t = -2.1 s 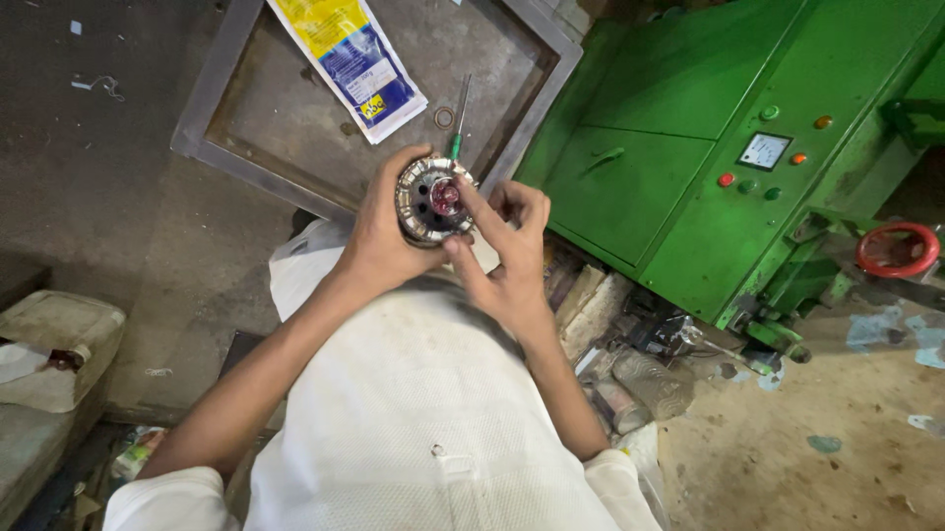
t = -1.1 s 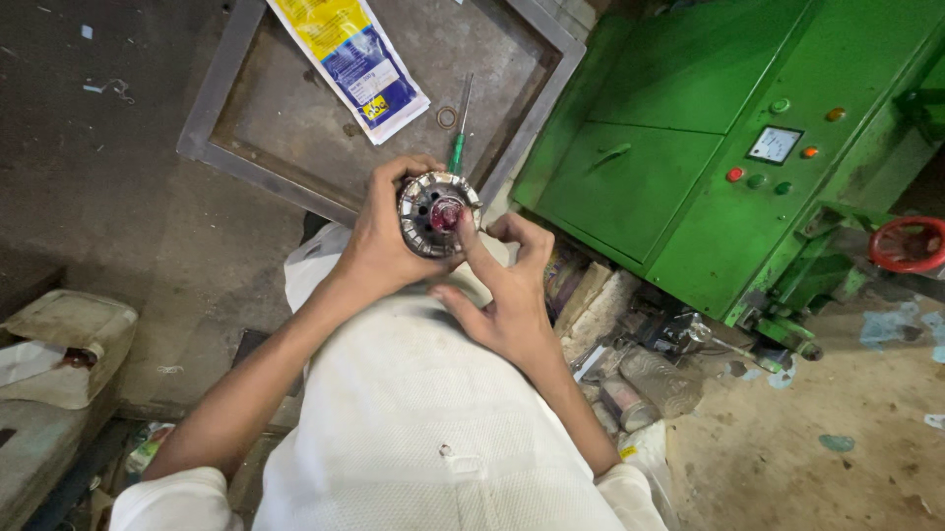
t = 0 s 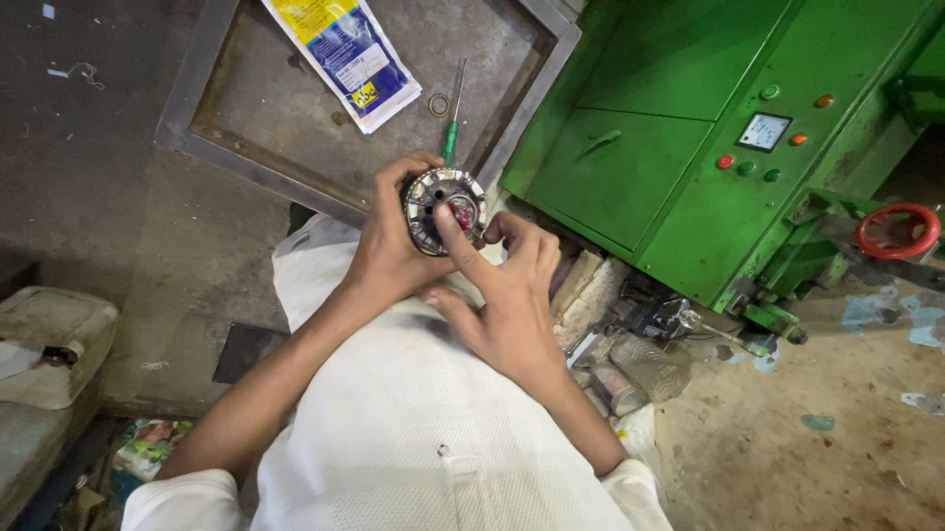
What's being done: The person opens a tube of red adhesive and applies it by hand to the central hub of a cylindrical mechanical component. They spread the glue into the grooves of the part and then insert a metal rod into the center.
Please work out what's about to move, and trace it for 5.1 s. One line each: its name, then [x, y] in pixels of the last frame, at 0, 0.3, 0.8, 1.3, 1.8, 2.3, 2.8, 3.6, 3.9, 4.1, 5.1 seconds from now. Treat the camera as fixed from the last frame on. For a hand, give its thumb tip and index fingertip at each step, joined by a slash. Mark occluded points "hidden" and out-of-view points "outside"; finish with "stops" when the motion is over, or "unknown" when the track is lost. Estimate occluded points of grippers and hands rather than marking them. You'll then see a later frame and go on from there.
cylindrical metal motor component: [443, 212] [439, 211] [433, 217] [448, 227] [450, 226] [444, 228] [444, 233] [442, 199] [442, 199] [438, 200] [428, 185]
left hand: [473, 249]/[418, 167] [470, 247]/[411, 161] [466, 258]/[418, 162] [470, 272]/[438, 172] [468, 265]/[440, 172] [467, 267]/[435, 176] [458, 270]/[448, 180] [470, 242]/[434, 145] [472, 239]/[431, 146] [469, 238]/[425, 146] [456, 231]/[411, 135]
right hand: [428, 299]/[442, 221] [453, 306]/[469, 232] [443, 274]/[480, 191] [452, 282]/[486, 203] [448, 280]/[470, 210] [461, 283]/[475, 212] [489, 293]/[450, 222] [488, 267]/[505, 171] [454, 263]/[468, 181] [439, 270]/[461, 196] [435, 269]/[424, 196]

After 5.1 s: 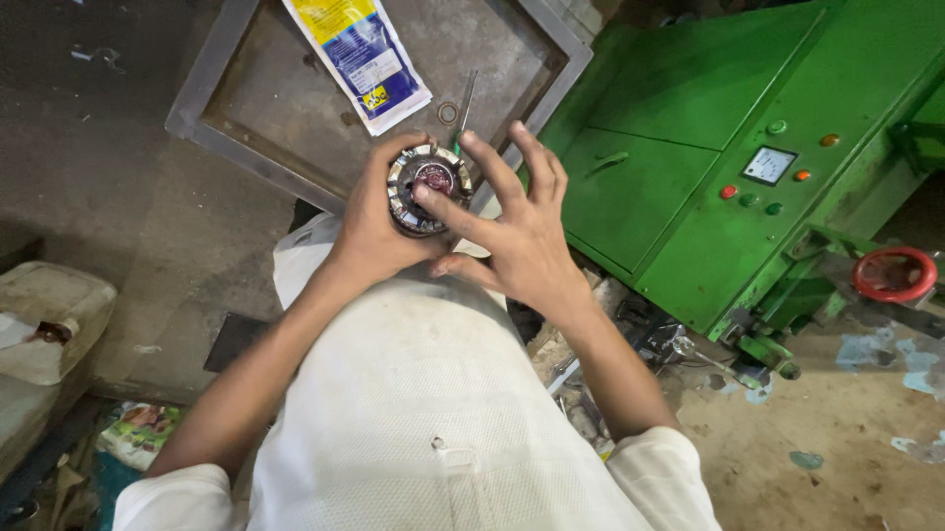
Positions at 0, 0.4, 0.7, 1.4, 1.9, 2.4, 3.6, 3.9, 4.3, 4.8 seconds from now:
cylindrical metal motor component: [428, 190] [437, 204] [444, 198] [446, 198] [444, 220] [442, 225] [443, 219] [453, 228] [450, 232] [444, 227]
left hand: [453, 238]/[415, 140] [459, 247]/[418, 154] [476, 236]/[418, 150] [479, 232]/[419, 152] [467, 262]/[432, 167] [466, 265]/[433, 170] [462, 257]/[429, 166] [473, 269]/[445, 176] [464, 274]/[450, 179] [470, 269]/[437, 173]
right hand: [427, 273]/[422, 200] [473, 286]/[446, 233] [430, 272]/[455, 202] [413, 283]/[440, 209] [438, 281]/[473, 200] [437, 289]/[459, 210] [430, 284]/[463, 210] [476, 285]/[493, 203] [498, 269]/[452, 223] [453, 298]/[455, 214]

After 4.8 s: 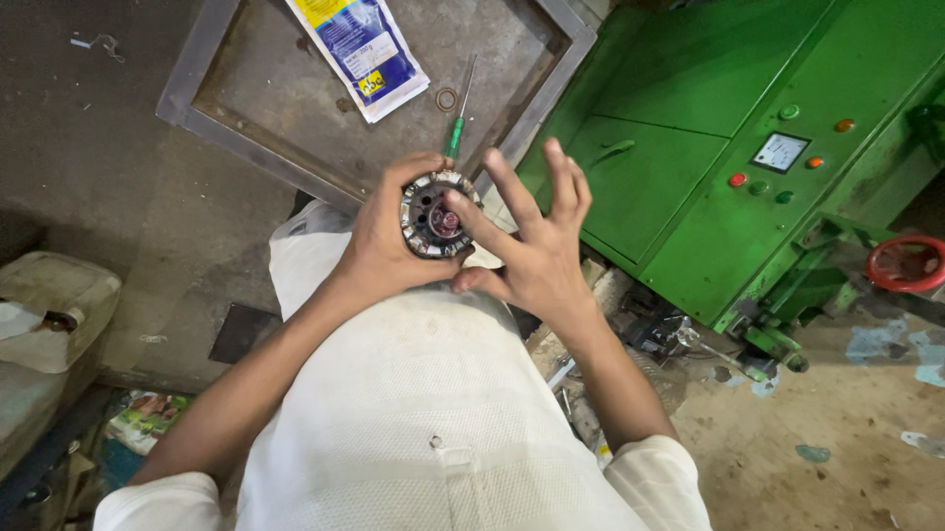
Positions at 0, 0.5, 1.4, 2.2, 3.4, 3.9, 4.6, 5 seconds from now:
right hand: [450, 289]/[451, 202] [480, 294]/[464, 207] [559, 253]/[460, 202] [467, 297]/[458, 219] [470, 273]/[479, 182] [472, 279]/[475, 189] [441, 286]/[465, 200] [465, 281]/[481, 197]

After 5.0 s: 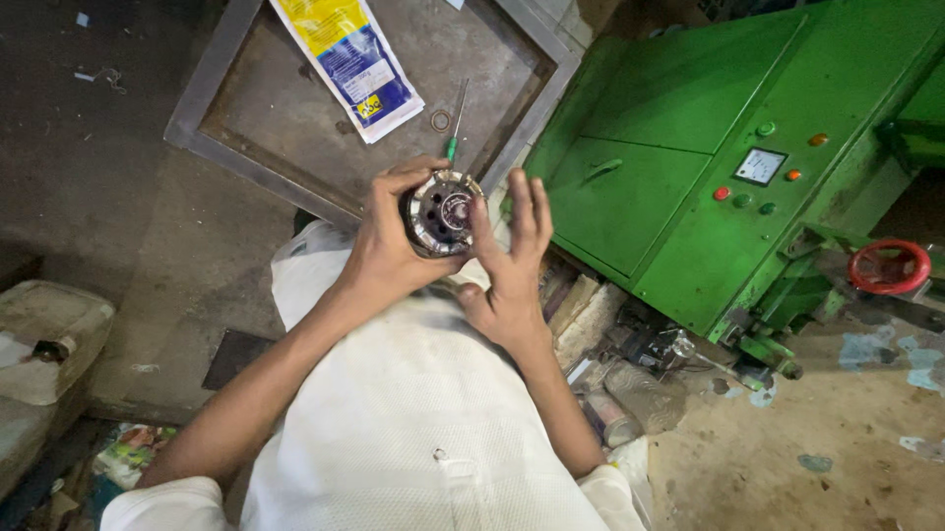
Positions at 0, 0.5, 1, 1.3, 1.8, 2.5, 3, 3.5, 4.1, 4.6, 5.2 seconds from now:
cylindrical metal motor component: [443, 214] [443, 213] [451, 219] [451, 220] [451, 209] [457, 211] [459, 209] [466, 212] [440, 209] [458, 212] [478, 236]
left hand: [474, 253]/[423, 173] [465, 254]/[429, 158] [464, 262]/[437, 166] [479, 250]/[440, 170] [468, 249]/[436, 152] [474, 252]/[448, 152] [489, 252]/[446, 162] [487, 258]/[462, 159] [460, 249]/[429, 159] [476, 256]/[451, 160] [497, 275]/[481, 187]
right hand: [463, 287]/[476, 208] [440, 300]/[455, 228] [473, 315]/[481, 230] [453, 310]/[471, 233] [460, 301]/[481, 218] [459, 304]/[479, 224] [490, 300]/[497, 215] [502, 274]/[488, 203] [524, 262]/[505, 182] [564, 269]/[543, 191] [488, 287]/[504, 224]

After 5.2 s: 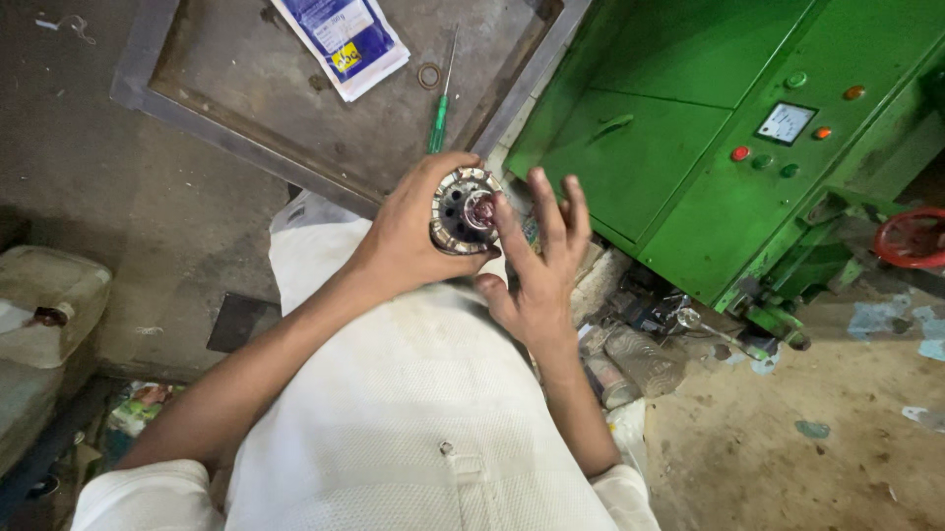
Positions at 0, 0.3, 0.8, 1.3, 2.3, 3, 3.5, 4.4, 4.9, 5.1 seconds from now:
left hand: [489, 254]/[470, 155] [491, 254]/[466, 154] [481, 255]/[450, 150] [475, 260]/[459, 158] [475, 262]/[461, 154] [475, 266]/[464, 157] [482, 257]/[463, 157] [496, 243]/[451, 149] [484, 240]/[425, 143] [485, 238]/[429, 143]
right hand: [476, 271]/[496, 198] [534, 295]/[505, 227] [459, 273]/[486, 196] [498, 297]/[515, 223] [471, 289]/[480, 217] [457, 288]/[477, 210] [416, 283]/[483, 201] [426, 266]/[473, 191] [476, 289]/[507, 210] [463, 261]/[500, 180]

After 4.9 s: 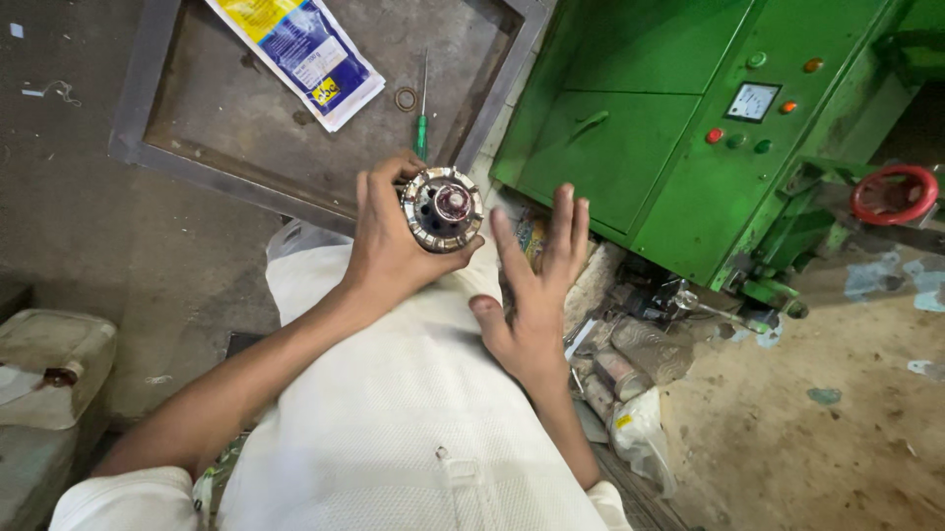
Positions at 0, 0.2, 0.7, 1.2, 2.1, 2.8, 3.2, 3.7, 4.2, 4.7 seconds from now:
cylindrical metal motor component: [442, 209] [441, 211] [448, 220] [446, 218] [435, 228] [423, 225] [435, 220] [437, 217] [444, 215] [450, 226]
left hand: [475, 245]/[407, 161] [476, 244]/[411, 161] [477, 263]/[421, 163] [479, 266]/[422, 166] [430, 279]/[450, 181] [422, 278]/[441, 178] [431, 278]/[448, 176] [436, 273]/[448, 170] [455, 265]/[441, 169] [461, 278]/[451, 177]
right hand: [472, 292]/[492, 214] [456, 266]/[481, 186] [469, 261]/[462, 189] [471, 269]/[473, 194] [468, 288]/[446, 209] [491, 272]/[477, 194] [449, 283]/[428, 227] [470, 304]/[451, 232] [467, 277]/[475, 193] [454, 294]/[470, 208]

